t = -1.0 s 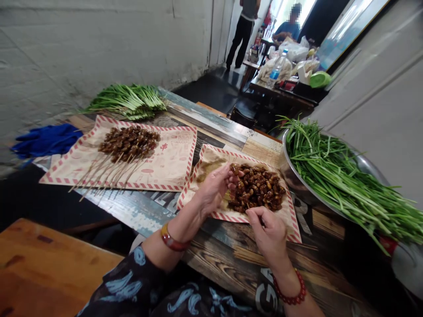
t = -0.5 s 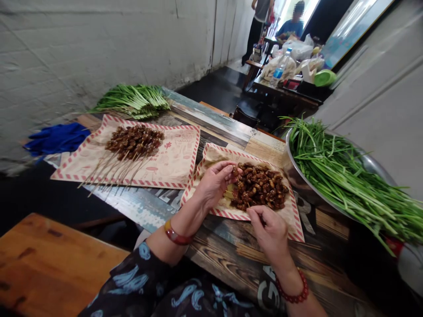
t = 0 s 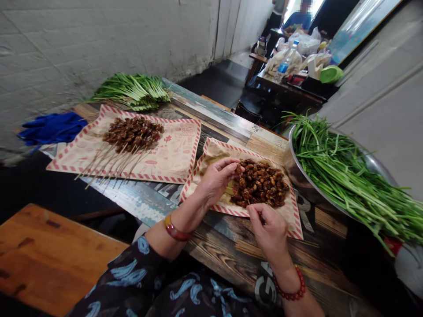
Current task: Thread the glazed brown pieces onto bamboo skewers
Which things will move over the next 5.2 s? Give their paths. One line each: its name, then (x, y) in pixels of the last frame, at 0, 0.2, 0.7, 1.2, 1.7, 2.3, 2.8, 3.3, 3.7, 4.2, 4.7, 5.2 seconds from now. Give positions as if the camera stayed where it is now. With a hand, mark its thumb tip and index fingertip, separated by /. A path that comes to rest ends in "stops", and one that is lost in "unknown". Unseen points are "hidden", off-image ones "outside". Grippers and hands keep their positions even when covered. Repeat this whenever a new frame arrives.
bamboo skewer: (245, 188) (245, 189) (245, 188) (243, 186) (242, 185) (242, 187) (244, 188) (250, 191) (253, 193) (246, 192) (238, 186) (237, 190)
glazed brown piece: (239, 166) (239, 167) (239, 167) (238, 165) (237, 166) (238, 170) (242, 174) hidden hidden hidden hidden hidden
left hand: (239, 166)/(240, 163) (241, 168)/(241, 161) (241, 168)/(242, 164) (240, 168)/(241, 166) (235, 158)/(242, 162) (240, 167)/(242, 169) (245, 171)/(245, 172) (252, 180)/(254, 182) (256, 184)/(256, 187) (247, 172)/(248, 177) (226, 156)/(234, 153) (231, 160)/(235, 161)
right hand: (252, 208)/(248, 215) (252, 208)/(248, 215) (252, 208)/(247, 216) (249, 206)/(245, 214) (248, 202)/(245, 209) (248, 204)/(244, 209) (250, 201)/(244, 207) (253, 198)/(248, 204) (255, 199)/(250, 204) (251, 202)/(246, 208) (248, 209)/(245, 215) (246, 209)/(242, 215)

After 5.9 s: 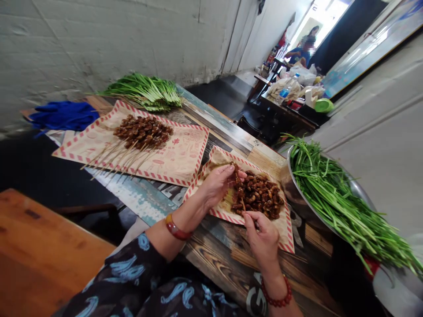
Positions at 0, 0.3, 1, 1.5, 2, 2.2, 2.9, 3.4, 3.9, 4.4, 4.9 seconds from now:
bamboo skewer: (241, 193) (241, 198) (162, 155) (134, 149) hidden hidden hidden hidden hidden hidden hidden
bamboo skewer: hidden hidden hidden hidden hidden hidden (258, 237) (257, 231) (254, 228) (275, 208) (270, 204)
right hand: (247, 216)/(242, 219) (247, 221)/(245, 223) (164, 163)/(172, 171) (134, 166)/(138, 173) (239, 181)/(239, 185) (264, 225)/(264, 229) (254, 237)/(254, 240) (256, 237)/(254, 241) (257, 242)/(251, 236) (277, 212)/(272, 206) (275, 212)/(272, 206)

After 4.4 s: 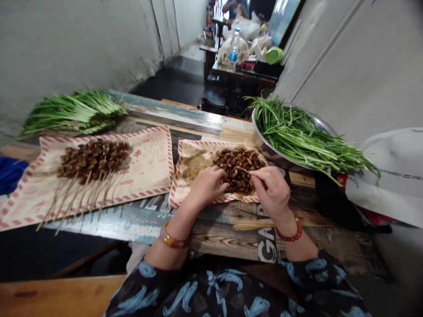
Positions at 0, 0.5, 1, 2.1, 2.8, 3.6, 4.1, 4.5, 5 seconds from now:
bamboo skewer: (251, 174) (248, 173) (246, 176) (241, 176) (238, 179) (239, 178) (239, 178) stops
glazed brown piece: hidden (219, 181) (227, 168) (228, 168) (226, 166) (229, 168) (231, 169) (232, 170) (235, 171)
left hand: (227, 183)/(225, 182) (218, 185)/(222, 184) (226, 171)/(228, 167) (230, 171)/(229, 163) (226, 165)/(226, 164) (229, 167)/(228, 165) (232, 169)/(230, 166) (233, 171)/(233, 168) (235, 169)/(235, 165)
right hand: (254, 177)/(248, 174) (255, 177)/(249, 174) (252, 182)/(246, 177) (250, 183)/(241, 176) (248, 187)/(238, 180) (248, 186)/(238, 178) (249, 187)/(240, 179) (248, 185)/(242, 184) (248, 184)/(243, 183)

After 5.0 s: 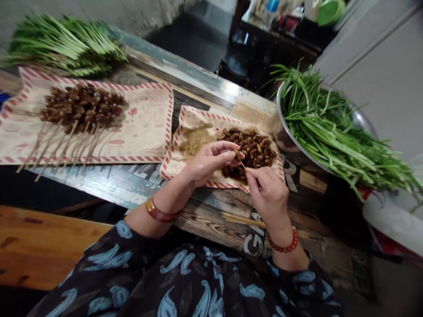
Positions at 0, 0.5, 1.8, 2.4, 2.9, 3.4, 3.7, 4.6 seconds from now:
bamboo skewer: (244, 167) (239, 166) (228, 160) (235, 163) (241, 162) (250, 157) (247, 158) (240, 159)
glazed brown piece: (238, 156) (234, 155) (222, 150) (226, 149) (235, 150) hidden hidden hidden
left hand: (238, 154)/(239, 149) (235, 151)/(236, 149) (224, 147)/(227, 146) (227, 142)/(231, 144) (232, 144)/(235, 138) (219, 152)/(225, 148) (220, 153)/(225, 148) (220, 138)/(223, 137)
right hand: (249, 174)/(244, 172) (246, 176)/(239, 168) (232, 164)/(227, 164) (241, 173)/(236, 173) (247, 169)/(241, 170) (258, 165)/(252, 162) (255, 167)/(248, 164) (249, 170)/(241, 166)

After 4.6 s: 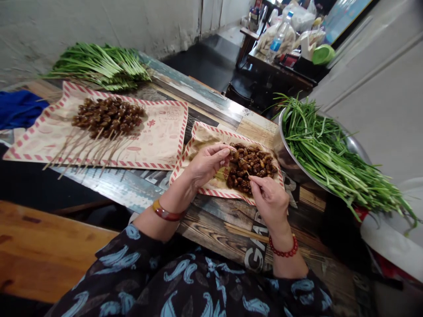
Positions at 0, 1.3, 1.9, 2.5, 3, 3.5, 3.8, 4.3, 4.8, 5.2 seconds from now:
glazed brown piece: (231, 153) (225, 149) (230, 152) (233, 159) (231, 152) (230, 155) (231, 157) (234, 160) (239, 161) (238, 160)
left hand: (231, 152)/(233, 151) (225, 143)/(227, 144) (230, 150)/(232, 147) (235, 156)/(237, 154) (231, 148)/(236, 151) (232, 151)/(234, 153) (233, 152)/(236, 154) (236, 154)/(239, 156) (239, 159)/(245, 160) (238, 159)/(242, 160)
right hand: (254, 183)/(247, 179) (252, 186)/(245, 180) (252, 187)/(245, 180) (250, 185)/(244, 179) (249, 186)/(243, 179) (249, 186)/(242, 185) (248, 186)/(241, 185) (245, 183)/(238, 184) (244, 181)/(239, 181) (246, 183)/(241, 187)

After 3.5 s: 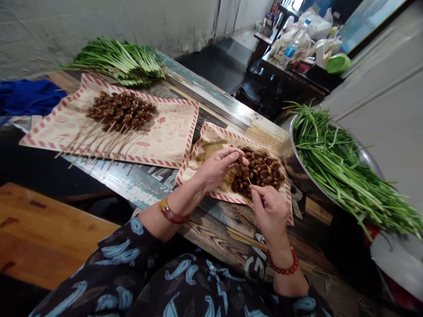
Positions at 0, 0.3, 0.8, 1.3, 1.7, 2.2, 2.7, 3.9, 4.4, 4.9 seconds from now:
bamboo skewer: (247, 177) (247, 179) (246, 179) (249, 178) (249, 180) (248, 177) (243, 179) (262, 173) (257, 174) (251, 174)
glazed brown piece: (240, 158) (241, 160) (243, 164) (248, 165) (247, 164) (245, 162) hidden hidden hidden hidden
glazed brown piece: hidden hidden hidden hidden hidden hidden hidden (248, 172) (241, 157) (236, 154)
left hand: (242, 154)/(244, 157) (243, 155)/(246, 158) (246, 158)/(248, 159) (249, 163)/(254, 165) (248, 163)/(251, 164) (246, 156)/(250, 156) (242, 153)/(244, 153) (245, 179)/(252, 176) (242, 163)/(243, 152) (238, 155)/(241, 146)
right hand: (256, 191)/(248, 190) (255, 191)/(248, 190) (252, 188)/(245, 188) (251, 186)/(246, 185) (253, 189)/(247, 192) (254, 189)/(248, 191) (249, 191)/(244, 193) (269, 185)/(262, 182) (267, 186)/(262, 183) (264, 186)/(258, 183)

